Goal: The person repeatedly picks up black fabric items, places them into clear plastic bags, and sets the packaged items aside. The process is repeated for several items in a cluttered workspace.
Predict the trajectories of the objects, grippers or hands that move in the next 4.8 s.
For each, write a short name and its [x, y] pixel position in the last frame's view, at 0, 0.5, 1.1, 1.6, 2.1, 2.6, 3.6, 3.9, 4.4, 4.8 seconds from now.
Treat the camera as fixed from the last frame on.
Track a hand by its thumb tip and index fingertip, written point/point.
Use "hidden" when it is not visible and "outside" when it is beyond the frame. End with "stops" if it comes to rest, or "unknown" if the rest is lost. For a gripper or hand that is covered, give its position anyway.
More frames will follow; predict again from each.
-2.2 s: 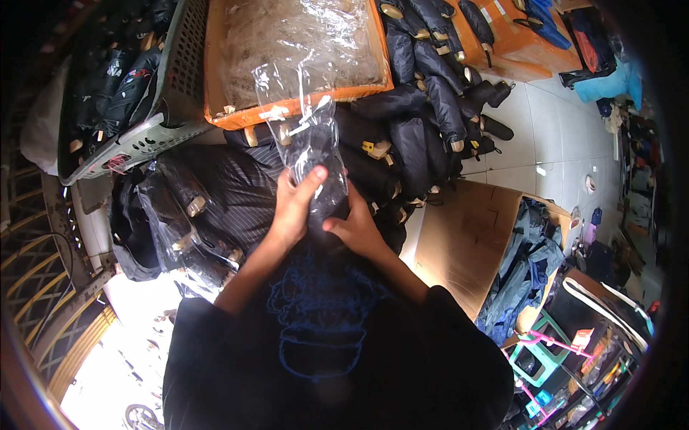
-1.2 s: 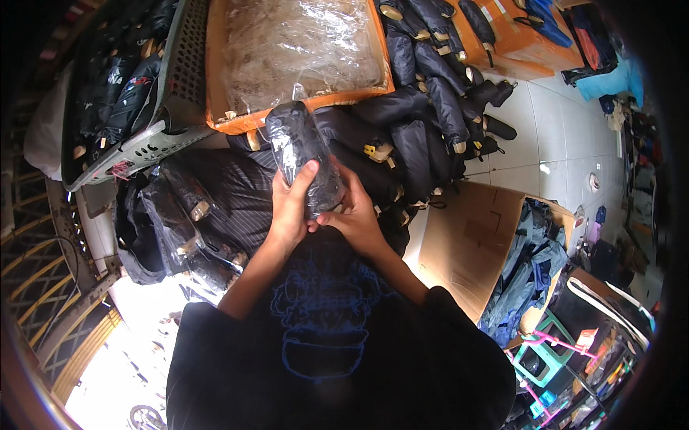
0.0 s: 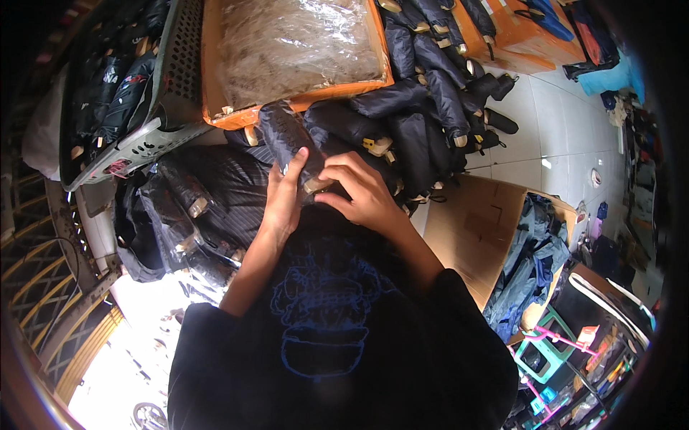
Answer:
black folded umbrella in sleeve: [293, 148] [295, 170] [290, 178] [298, 172] [283, 167] [175, 221] [166, 214] stops
clear plastic bag: [293, 148] [295, 170] [290, 178] [298, 172] [283, 167] [176, 220] [166, 214] stops
black folded umbrella with yellow tag: [347, 124] [347, 124] [347, 124] [347, 124] [347, 124] [347, 124] [340, 124] [348, 124] [292, 169] [344, 154]
left hand: [303, 150]/[305, 148] [298, 170]/[307, 174] [304, 173]/[304, 179] [306, 185]/[308, 174] [295, 182]/[282, 161] [182, 233]/[167, 221] [152, 274]/[149, 270] [217, 188]/[216, 180] [296, 166]/[301, 166] [308, 118]/[309, 111]
right hand: [321, 193]/[327, 182] [328, 194]/[323, 185] [336, 202]/[325, 182] [345, 194]/[338, 177] [296, 174]/[292, 164] [259, 191]/[248, 185] [318, 156]/[320, 132] [341, 142]/[355, 113] [308, 175]/[309, 156] [343, 151]/[334, 132]

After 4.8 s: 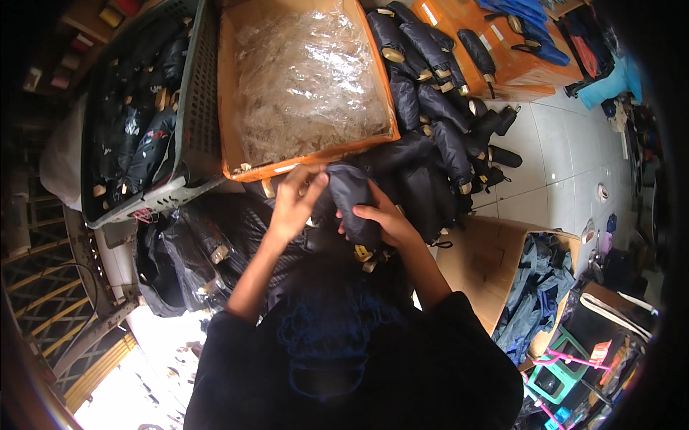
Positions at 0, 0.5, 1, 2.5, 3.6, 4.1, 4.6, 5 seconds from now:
black folded umbrella with yellow tag: [355, 210] [375, 204] [364, 238] [387, 176] [402, 201] [400, 200] [415, 210] [376, 202]
clear plastic bag: hidden hidden [308, 91] [329, 152] [331, 182] [328, 177] [327, 219] [329, 217]
left hand: [322, 177]/[322, 169] [336, 131]/[351, 111] [296, 95]/[294, 99] [291, 169]/[278, 151] [292, 196]/[294, 185] [295, 196]/[295, 184] [285, 217]/[297, 191] [303, 181]/[309, 180]
right hand: [354, 209]/[345, 188] [381, 195]/[365, 189] [356, 273]/[352, 203] [399, 158]/[369, 163] [408, 188]/[378, 178] [409, 187]/[379, 176] [424, 222]/[390, 183] [378, 210]/[357, 200]

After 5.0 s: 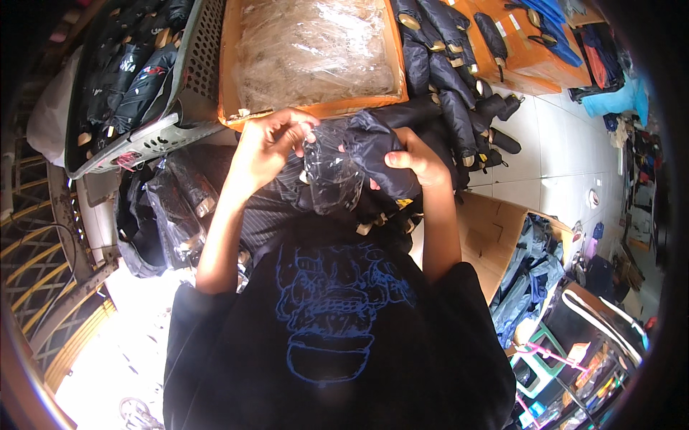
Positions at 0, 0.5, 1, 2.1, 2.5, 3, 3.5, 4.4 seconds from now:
black folded umbrella with yellow tag: [382, 156] [381, 154] [374, 183] [378, 172] [389, 178] [375, 184] [371, 190] [353, 188]
clear plastic bag: [332, 167] [323, 183] [292, 142] [312, 119] [317, 110] [325, 109] [330, 108] [331, 102]
left hand: [307, 125]/[313, 125] [308, 137]/[312, 143] [269, 106]/[271, 113] [320, 175]/[307, 144] [326, 150]/[326, 144] [331, 148]/[329, 144] [334, 156]/[334, 154] [329, 157]/[326, 151]
right hand: [386, 162]/[361, 152] [387, 149]/[357, 147] [383, 177]/[339, 169] [383, 149]/[351, 151] [396, 168]/[363, 162] [378, 175]/[359, 177] [369, 177]/[360, 147] [362, 162]/[349, 161]

